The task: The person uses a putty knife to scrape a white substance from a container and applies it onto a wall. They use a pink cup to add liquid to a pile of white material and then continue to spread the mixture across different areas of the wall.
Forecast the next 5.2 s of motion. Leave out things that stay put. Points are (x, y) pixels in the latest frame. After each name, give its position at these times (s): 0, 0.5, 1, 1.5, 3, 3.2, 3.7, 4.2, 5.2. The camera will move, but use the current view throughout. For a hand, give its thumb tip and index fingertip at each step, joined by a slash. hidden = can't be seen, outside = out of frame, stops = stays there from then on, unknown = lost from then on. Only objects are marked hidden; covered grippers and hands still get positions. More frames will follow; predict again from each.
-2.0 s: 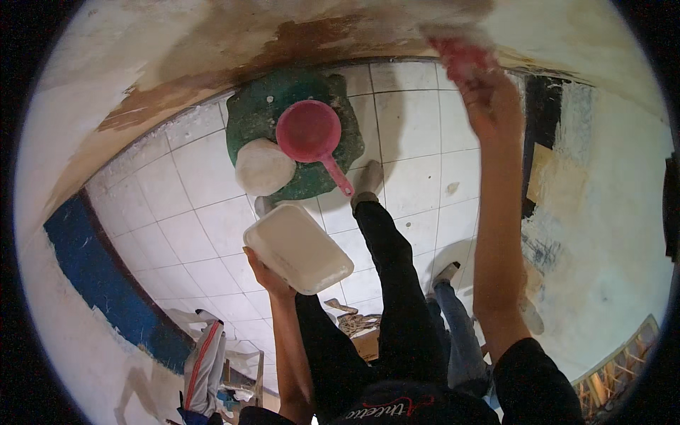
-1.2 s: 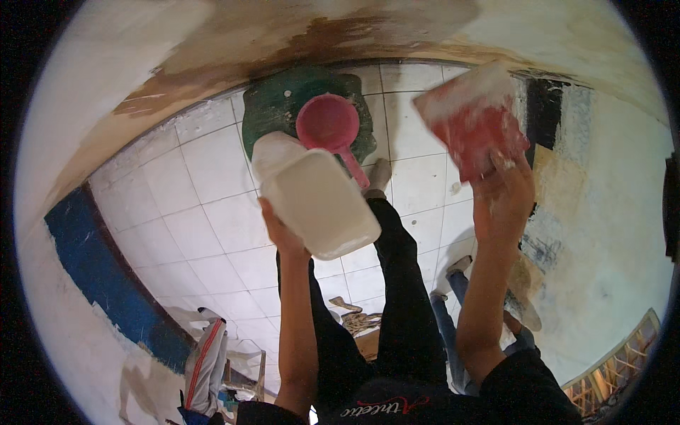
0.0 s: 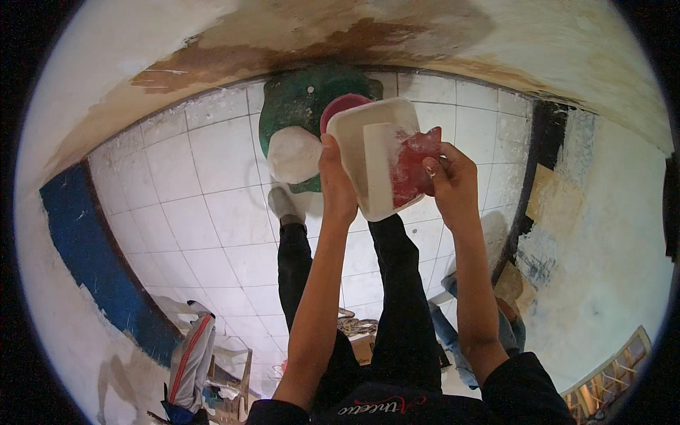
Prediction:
red plastic putty scraper: (401, 165) (439, 106) (442, 27) (399, 59) (445, 38) (476, 48) (424, 32) (384, 61) (365, 62)
white rectangular plastic container: (376, 157) (357, 139) (331, 170) (310, 209) (315, 226) (319, 226) (311, 231) (299, 233) (322, 225)
left hand: (322, 139)/(353, 126) (298, 130)/(322, 115) (271, 168)/(293, 149) (249, 212)/(274, 185) (254, 229)/(276, 203) (259, 226)/(280, 200) (253, 234)/(273, 209) (241, 239)/(262, 213) (270, 236)/(284, 215)
right hand: (424, 161)/(421, 148) (460, 122)/(448, 107) (468, 23)/(450, 15) (411, 56)/(401, 49) (446, 42)/(441, 29) (483, 54)/(470, 47) (436, 29)/(427, 19) (398, 47)/(384, 43) (378, 52)/(372, 43)

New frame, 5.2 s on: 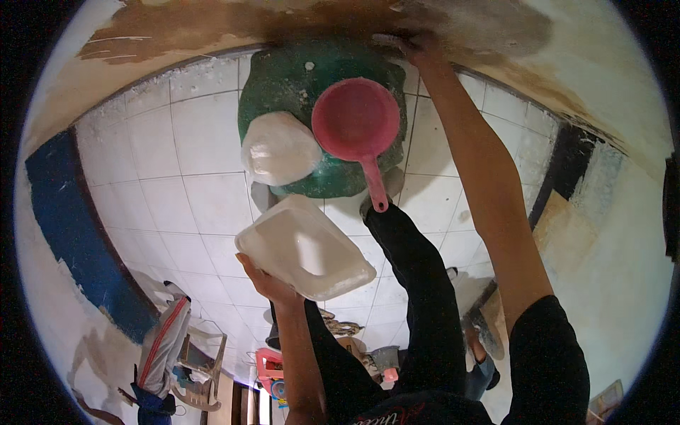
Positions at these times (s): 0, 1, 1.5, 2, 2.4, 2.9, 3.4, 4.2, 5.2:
red plastic putty scraper: (390, 41) (522, 24) (599, 28) (490, 32) (506, 73) (548, 83) (526, 57) (578, 53) (554, 104)
white rectangular plastic container: (305, 248) (259, 281) (259, 280) (275, 270) (263, 277) (279, 284) (346, 265) (363, 292) (387, 289)
left hand: (237, 257)/(258, 228) (182, 275)/(214, 239) (174, 273)/(209, 237) (180, 266)/(216, 233) (178, 268)/(215, 234) (200, 276)/(232, 241) (268, 267)/(295, 231) (289, 301)/(311, 265) (320, 295)/(342, 260)
right hand: (408, 32)/(402, 20) (543, 49)/(534, 28) unknown

